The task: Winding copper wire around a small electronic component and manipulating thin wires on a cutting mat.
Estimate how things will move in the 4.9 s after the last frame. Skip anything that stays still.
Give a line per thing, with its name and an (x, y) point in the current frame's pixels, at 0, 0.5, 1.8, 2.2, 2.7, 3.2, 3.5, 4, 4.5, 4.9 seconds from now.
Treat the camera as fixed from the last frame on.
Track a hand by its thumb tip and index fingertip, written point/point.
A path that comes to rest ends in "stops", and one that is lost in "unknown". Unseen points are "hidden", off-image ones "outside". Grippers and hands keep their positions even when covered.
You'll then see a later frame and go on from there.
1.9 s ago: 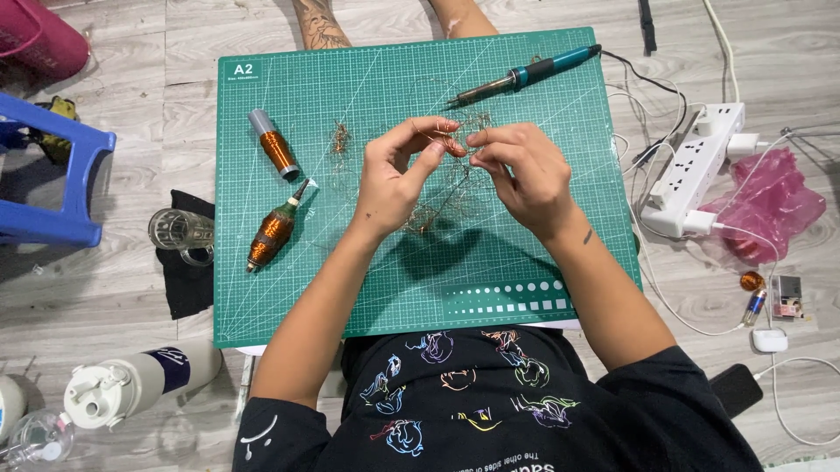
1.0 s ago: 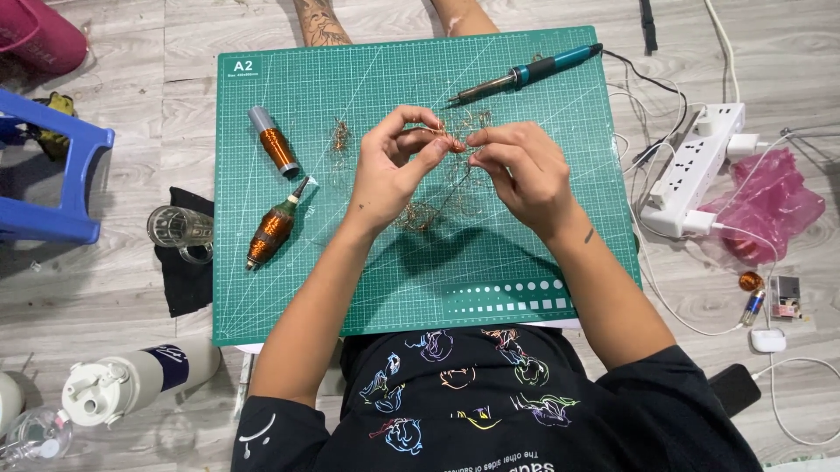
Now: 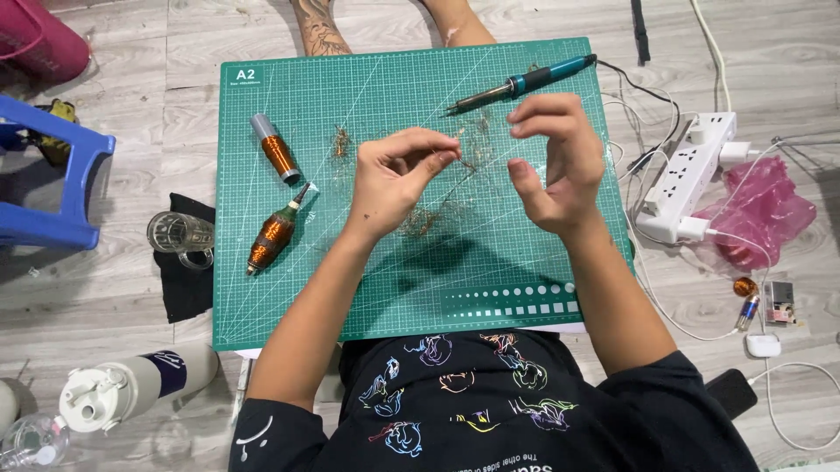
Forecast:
tangle of thin copper wire: (466, 164) (491, 176) (492, 176) (482, 175) (483, 183) (480, 188) (483, 191) (488, 193) stops
left hand: (453, 156)/(456, 145) (482, 161)/(489, 151) (480, 159)/(490, 151) (460, 149)/(473, 143) (471, 151)/(491, 149) (471, 144)/(487, 142) (487, 157)/(499, 150) (488, 176)/(494, 131) (481, 180)/(493, 177) (481, 181)/(495, 178)
right hand: (508, 157)/(510, 131) (501, 163)/(509, 168) (504, 164)/(508, 166) (500, 173)/(506, 174) (504, 172)/(508, 173) (501, 159)/(496, 149) (490, 170)/(481, 161) (496, 165)/(487, 162) (501, 160)/(499, 161) (512, 146)/(514, 152)

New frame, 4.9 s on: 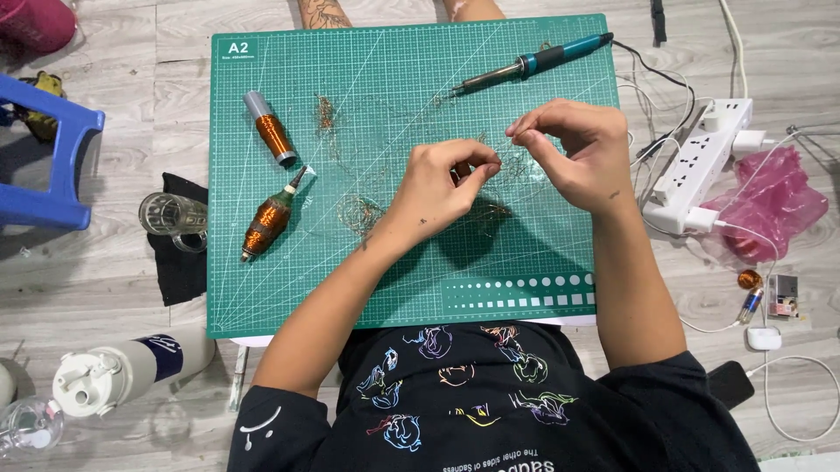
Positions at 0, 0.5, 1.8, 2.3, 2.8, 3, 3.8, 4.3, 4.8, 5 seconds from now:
tangle of thin copper wire: (496, 184) (498, 185) (497, 190) (495, 191) (494, 194) (493, 193) (494, 188) (488, 194) stops
left hand: (484, 166)/(499, 163) (487, 168)/(494, 155) (489, 182)/(492, 169) (484, 182)/(486, 172) (484, 185)/(488, 176) (483, 184)/(490, 172) (484, 175)/(489, 167) (484, 168)/(488, 163) (472, 151)/(478, 156) (482, 166)/(485, 166)
right hand: (519, 130)/(521, 137) (507, 148)/(509, 142) (513, 152)/(522, 142) (516, 152)/(528, 142) (514, 162)/(533, 152) (515, 168)/(533, 156) (511, 164)/(509, 143) (500, 174)/(500, 168) (496, 173)/(491, 171) (497, 172)/(492, 170)

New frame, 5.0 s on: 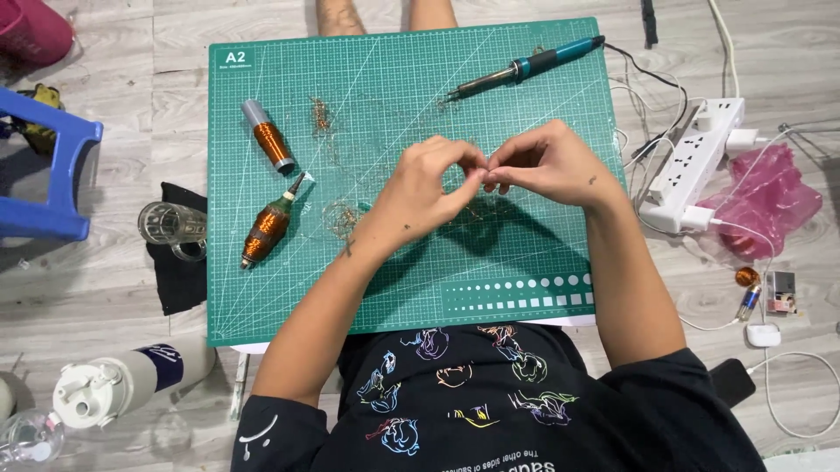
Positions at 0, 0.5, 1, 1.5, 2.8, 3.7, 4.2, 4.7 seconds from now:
tangle of thin copper wire: (479, 197) (472, 198) (471, 196) (473, 197) (476, 182) (487, 176) (478, 170) (473, 161)
small copper-wound coil component: hidden hidden hidden hidden hidden (459, 171) (456, 170) (436, 179)
left hand: (478, 170)/(480, 170) (467, 159)/(490, 143) (466, 170)/(496, 148) (470, 168)/(490, 149) (471, 153)/(481, 150) (473, 187)/(475, 164) (469, 187)/(465, 171) (462, 178)/(453, 167)
right hand: (493, 176)/(487, 174) (489, 178)/(482, 175) (479, 180)/(478, 177) (479, 179)/(475, 174) (488, 154)/(483, 150) (534, 137)/(553, 123) (489, 181)/(505, 157) (489, 158)/(494, 168)

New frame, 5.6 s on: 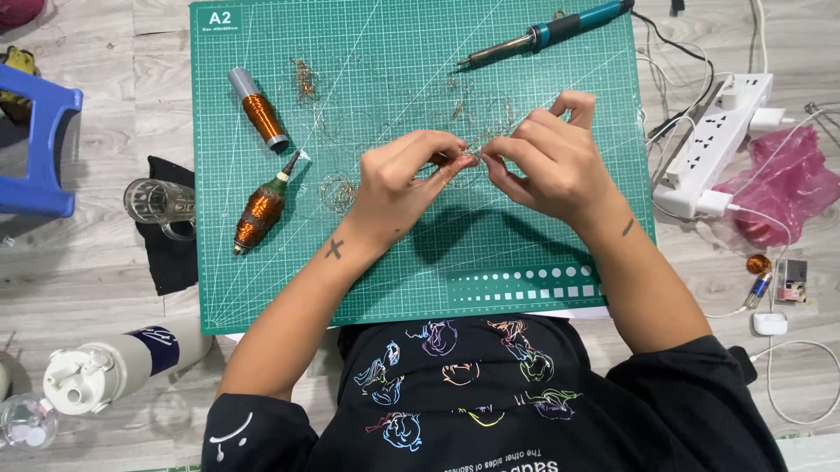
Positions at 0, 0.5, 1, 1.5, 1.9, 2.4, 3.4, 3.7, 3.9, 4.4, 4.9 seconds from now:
tangle of thin copper wire: (478, 142) (475, 134) (473, 132) (467, 139) (468, 195) stops
left hand: (467, 154)/(461, 152) (465, 155)/(460, 153) (457, 150)/(456, 149) (456, 153)/(455, 150) (466, 184)/(467, 180) (465, 187)/(467, 183) (465, 185)/(466, 184) (465, 184)/(467, 181) (466, 183)/(467, 179) (458, 189)/(459, 182) (463, 185)/(466, 161)
right hand: (488, 139)/(488, 146) (484, 131)/(485, 142) (486, 132)/(488, 143) (506, 136)/(503, 125) (490, 159)/(484, 165) (491, 162)/(492, 165) (510, 172)/(509, 182) (547, 134)/(540, 133) (541, 104)/(539, 100) (586, 53)/(587, 42) (494, 149)/(486, 138)

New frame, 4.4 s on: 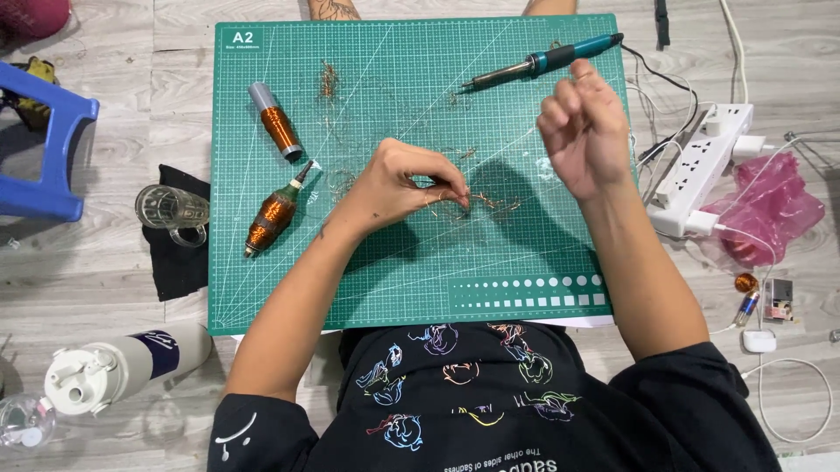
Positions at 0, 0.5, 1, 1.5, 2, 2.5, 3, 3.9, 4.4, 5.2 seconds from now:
left hand: (463, 200)/(465, 193) (467, 196)/(472, 173) (464, 163)/(467, 159) (443, 181)/(455, 168) (454, 178)/(467, 164) (456, 179)/(471, 169) (460, 181)/(471, 174) stops
right hand: (581, 80)/(582, 71) (497, 163)/(490, 152) (485, 169)/(484, 169) (493, 157)/(494, 162) (494, 155)/(496, 161) (490, 158)/(490, 165) (484, 166)/(485, 172) stops

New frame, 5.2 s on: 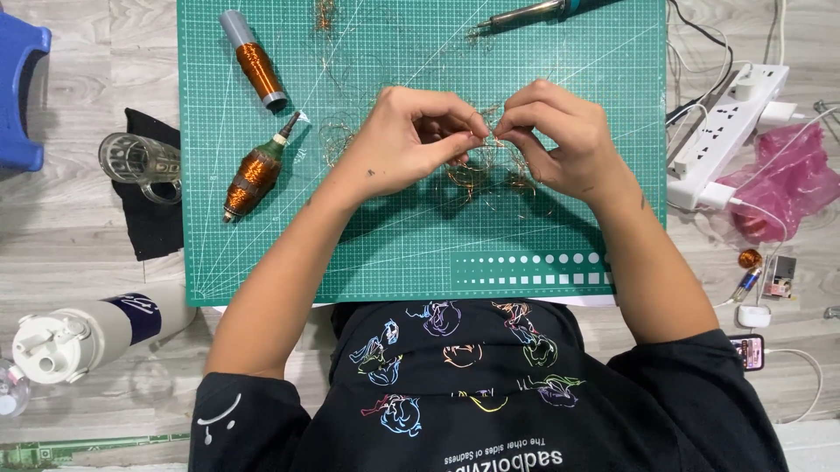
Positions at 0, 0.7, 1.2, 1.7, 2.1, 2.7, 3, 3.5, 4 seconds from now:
tangle of thin copper wire: (487, 159) (485, 150) (492, 147) (491, 129) (486, 122) (485, 105) (486, 110) (492, 104) (485, 89)
small copper-wound coil component: hidden hidden hidden (428, 118) (434, 121) (439, 121) (440, 119) (433, 109) (426, 101)
left hand: (476, 144)/(484, 138) (477, 139)/(474, 132) (464, 140)/(484, 130) (469, 124)/(481, 111) (468, 118)/(480, 110) (467, 117)/(481, 101) (462, 110)/(480, 102) (454, 102)/(468, 94) (453, 86)/(460, 74)
right hand: (505, 134)/(504, 133) (506, 127)/(503, 126) (504, 118)/(522, 130) (544, 109)/(551, 110) (497, 120)/(492, 117) (485, 119)/(490, 112) (478, 123)/(486, 128) (536, 123)/(542, 127) (556, 114)/(564, 116)

